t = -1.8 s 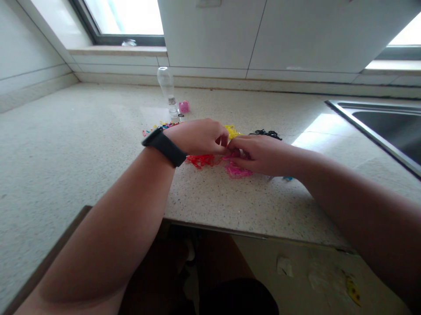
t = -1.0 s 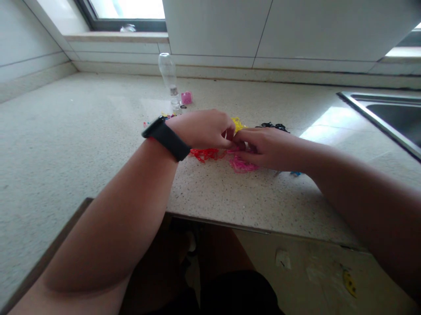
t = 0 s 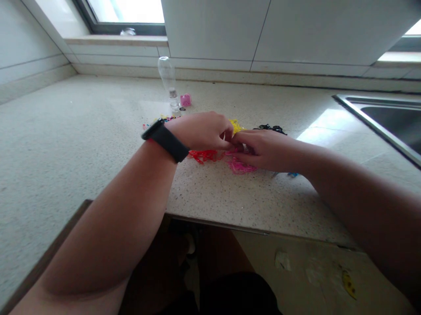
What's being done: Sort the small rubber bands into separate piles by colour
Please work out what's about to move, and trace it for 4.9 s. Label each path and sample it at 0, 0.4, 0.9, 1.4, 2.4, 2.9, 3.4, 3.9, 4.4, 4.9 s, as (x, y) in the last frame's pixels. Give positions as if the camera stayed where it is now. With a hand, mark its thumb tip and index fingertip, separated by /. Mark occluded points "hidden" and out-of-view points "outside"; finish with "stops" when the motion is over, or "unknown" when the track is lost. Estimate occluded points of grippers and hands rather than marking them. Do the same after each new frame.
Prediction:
small reddish-pink rubber band: (232, 144) (231, 145) (233, 146) (232, 145) (234, 144) (234, 144) (234, 144) (235, 151) (235, 146) (241, 136)
left hand: (231, 148)/(229, 146) (230, 147)/(228, 146) (230, 149)/(227, 147) (230, 148)/(227, 146) (234, 147)/(228, 148) (233, 147)/(228, 148) (235, 148)/(228, 145) (233, 150)/(227, 145) (234, 148)/(229, 145) (239, 136)/(220, 141)

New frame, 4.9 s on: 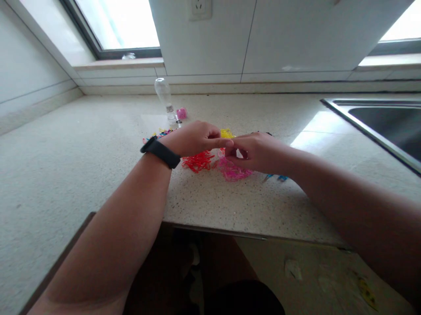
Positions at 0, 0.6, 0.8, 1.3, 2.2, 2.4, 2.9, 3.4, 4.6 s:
left hand: (230, 145)/(213, 150) (231, 151)/(223, 149) (230, 146)/(223, 147) (228, 144)/(222, 144) (228, 141)/(220, 144) (228, 142)/(220, 144) (225, 148)/(218, 150) stops
right hand: (231, 159)/(233, 160) (231, 148)/(228, 149) (231, 145)/(229, 144) (233, 143)/(230, 141) (232, 146)/(229, 145) (231, 147)/(228, 145) (230, 155)/(230, 155) (231, 159)/(234, 160) (230, 159)/(232, 159)

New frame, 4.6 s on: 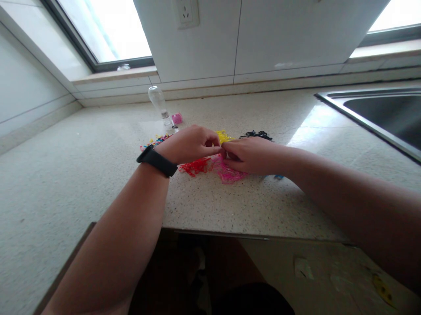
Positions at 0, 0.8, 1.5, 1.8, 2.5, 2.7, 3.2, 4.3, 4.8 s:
left hand: (220, 151)/(216, 154) (221, 151)/(217, 154) (220, 155)/(217, 156) (219, 154)/(217, 157) (219, 154)/(217, 157) (219, 154)/(216, 157) (220, 154)/(217, 156) (221, 158)/(219, 157) (219, 159)/(219, 157)

